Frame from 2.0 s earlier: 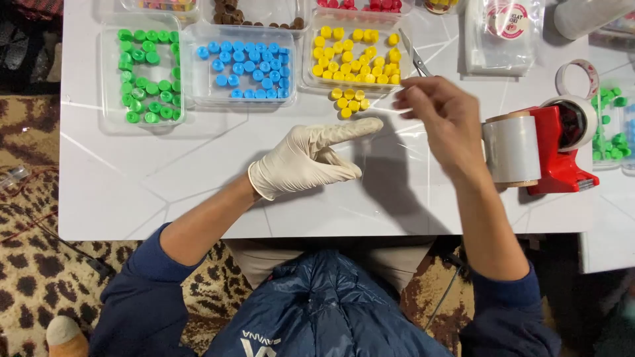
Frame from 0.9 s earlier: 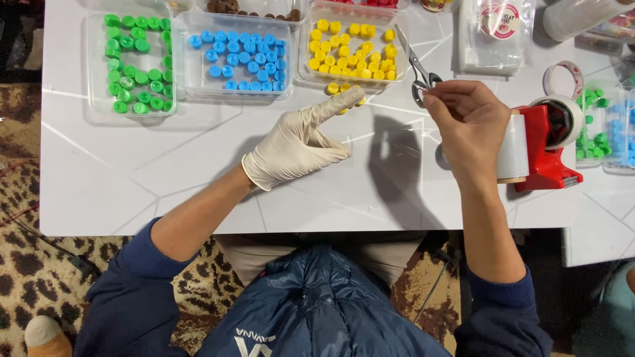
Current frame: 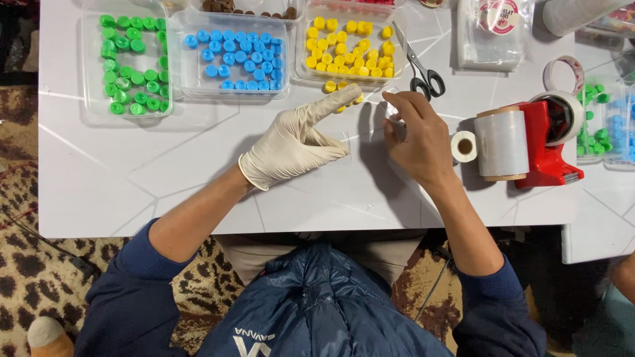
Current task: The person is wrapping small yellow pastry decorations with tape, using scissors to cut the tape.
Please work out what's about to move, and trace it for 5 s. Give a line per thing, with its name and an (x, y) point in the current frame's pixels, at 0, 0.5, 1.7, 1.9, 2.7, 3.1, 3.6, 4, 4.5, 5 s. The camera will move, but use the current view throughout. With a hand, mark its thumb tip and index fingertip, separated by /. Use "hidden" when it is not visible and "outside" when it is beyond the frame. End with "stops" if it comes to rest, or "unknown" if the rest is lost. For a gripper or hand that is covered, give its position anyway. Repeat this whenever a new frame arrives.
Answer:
clear plastic wrapper: (344, 142) (342, 153) hidden hidden (344, 138) (346, 140) (351, 145) (351, 140) (350, 133) (348, 128)
left hand: (352, 159)/(358, 96) (353, 154)/(362, 89) (344, 135)/(355, 97) (342, 125)/(360, 88) (339, 123)/(359, 112) (351, 131)/(364, 115) (356, 143)/(359, 121) (358, 136)/(360, 114) (350, 139)/(352, 109) (343, 135)/(348, 104)
right hand: (390, 121)/(385, 99) (382, 127)/(380, 108) (395, 111)/(407, 85) (362, 121)/(357, 113) (347, 149)/(336, 144) (339, 153)/(333, 150) (336, 167)/(333, 171) (330, 186)/(330, 189) (410, 83)/(408, 75) (380, 55)/(375, 49)

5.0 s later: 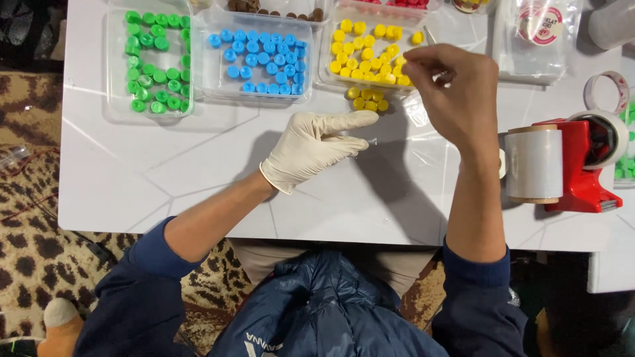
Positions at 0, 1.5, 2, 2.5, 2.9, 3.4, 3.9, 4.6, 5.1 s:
clear plastic wrapper: (370, 142) (371, 138) (369, 143) (368, 145) (363, 146) (357, 145) (351, 140) (350, 131) (349, 125)
left hand: (364, 149)/(372, 117) (370, 143)/(371, 113) (364, 143)/(366, 119) (361, 147)/(368, 123) (362, 148)/(369, 125) (358, 142)/(364, 119) (355, 137)/(357, 109) (351, 131)/(352, 104) (348, 126)/(347, 95)
right hand: (410, 66)/(405, 60) (365, 120)/(374, 97) (369, 119)/(373, 100) (411, 57)/(416, 50) (407, 27)/(401, 15) (382, 33)/(400, 28) (394, 37)/(394, 40) (341, 64)/(339, 51) (373, 75)/(371, 75)

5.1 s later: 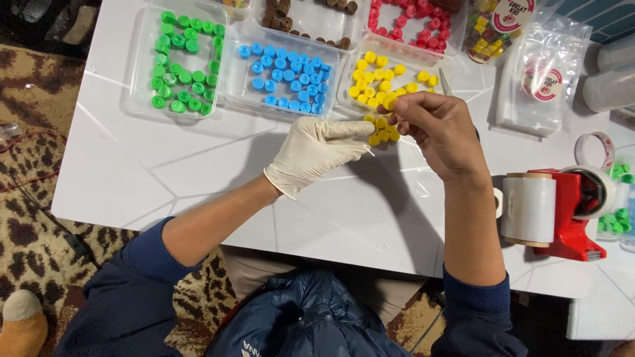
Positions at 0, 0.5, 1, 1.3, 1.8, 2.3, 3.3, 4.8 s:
small yellow candy decoration: (391, 101) (406, 126) (374, 133) (365, 135) (367, 138) (377, 132) (370, 137) (364, 138)
clear plastic wrapper: (369, 150) (371, 138) (365, 132) (364, 133) (366, 137) (373, 126) (366, 127) (363, 132)
left hand: (368, 150)/(371, 121) (371, 143)/(374, 118) (369, 134)/(372, 113) (364, 140)/(372, 120) (373, 146)/(375, 119) (370, 146)/(355, 74) (367, 143)/(359, 87) (364, 143)/(369, 90)
right hand: (398, 106)/(394, 105) (404, 137)/(416, 124) (371, 141)/(382, 123) (363, 142)/(377, 123) (364, 146)/(379, 115) (383, 138)/(398, 115) (369, 148)/(379, 114) (370, 137)/(370, 130)

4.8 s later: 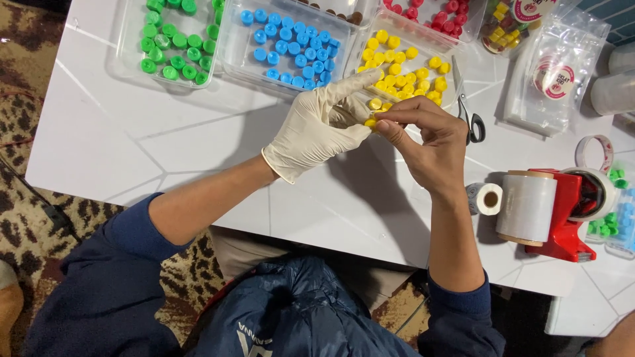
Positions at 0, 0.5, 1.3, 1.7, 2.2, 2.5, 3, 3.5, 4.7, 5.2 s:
small yellow candy decoration: (371, 123) (371, 121) (363, 109) (372, 105) (371, 110) (376, 109) (367, 117) (363, 110) stops
left hand: (371, 129)/(383, 71) (375, 125)/(377, 79) (365, 111)/(366, 88) (373, 109)/(374, 87) (357, 93)/(370, 90) (360, 96)/(371, 89) (367, 107)/(368, 90) (363, 102)/(361, 92) (364, 106)/(361, 91) (359, 108)/(357, 92)
right hand: (378, 123)/(378, 115) (376, 120)/(379, 111) (366, 117)/(362, 116) (367, 123)/(368, 111) (373, 122)/(374, 108) (379, 115)/(379, 105) (372, 127)/(370, 113) (372, 129)/(375, 113) (372, 120)/(373, 112) (369, 120)/(376, 117)

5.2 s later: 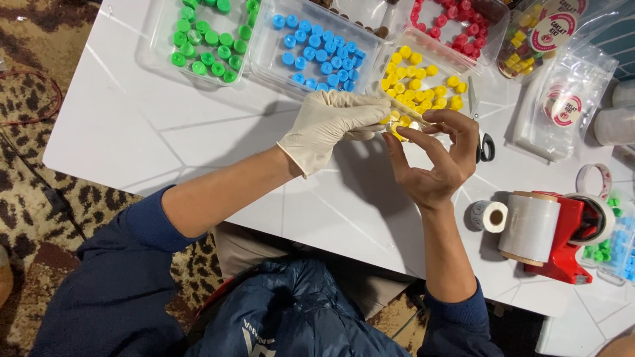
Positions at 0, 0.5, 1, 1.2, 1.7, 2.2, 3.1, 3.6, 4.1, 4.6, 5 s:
left hand: (385, 120)/(384, 104) (386, 112)/(381, 102) (388, 114)/(382, 110) (389, 116)/(382, 111) (386, 109)/(379, 106) (390, 113)/(382, 107) (384, 107)/(377, 98) (386, 109)/(380, 100) (394, 114)/(387, 101) (398, 118)/(390, 107) (410, 139)/(403, 107)
right hand: (392, 132)/(400, 130) (394, 133)/(399, 136) (385, 127)/(375, 132) (386, 126)/(377, 130) (377, 130)/(377, 134) (388, 124)/(380, 127) (372, 124)/(371, 125) (376, 130)/(376, 128) (379, 122)/(381, 125) (396, 117)/(396, 122) (399, 117)/(404, 119)

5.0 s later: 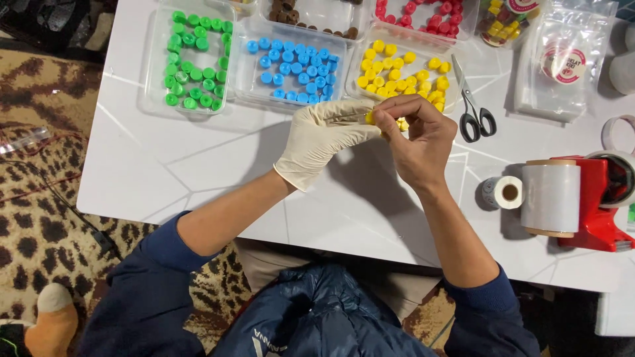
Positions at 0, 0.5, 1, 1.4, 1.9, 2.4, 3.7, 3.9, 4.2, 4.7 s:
small yellow candy decoration: (370, 118) (369, 117) (366, 115) (367, 120) (368, 124) (376, 131) (366, 113) stops
clear plastic wrapper: (370, 118) (370, 116) (372, 117) (368, 121) (371, 123) (376, 133) (367, 113) stops
left hand: (384, 130)/(374, 100) (379, 128)/(366, 82) (369, 119)/(363, 86) (371, 121)/(367, 92) (375, 128)/(370, 113) (376, 125)/(370, 117) (366, 113)/(364, 103) (366, 115)/(362, 104) (368, 113)/(363, 89) (364, 114)/(360, 105)
right hand: (373, 111)/(378, 112) (371, 117)/(391, 113) (390, 114)/(382, 103) (364, 129)/(372, 112) (375, 124)/(376, 119) (376, 128)/(371, 139) (369, 118)/(367, 119) (370, 115)/(367, 117) (374, 114)/(371, 114) (370, 122)/(370, 118)

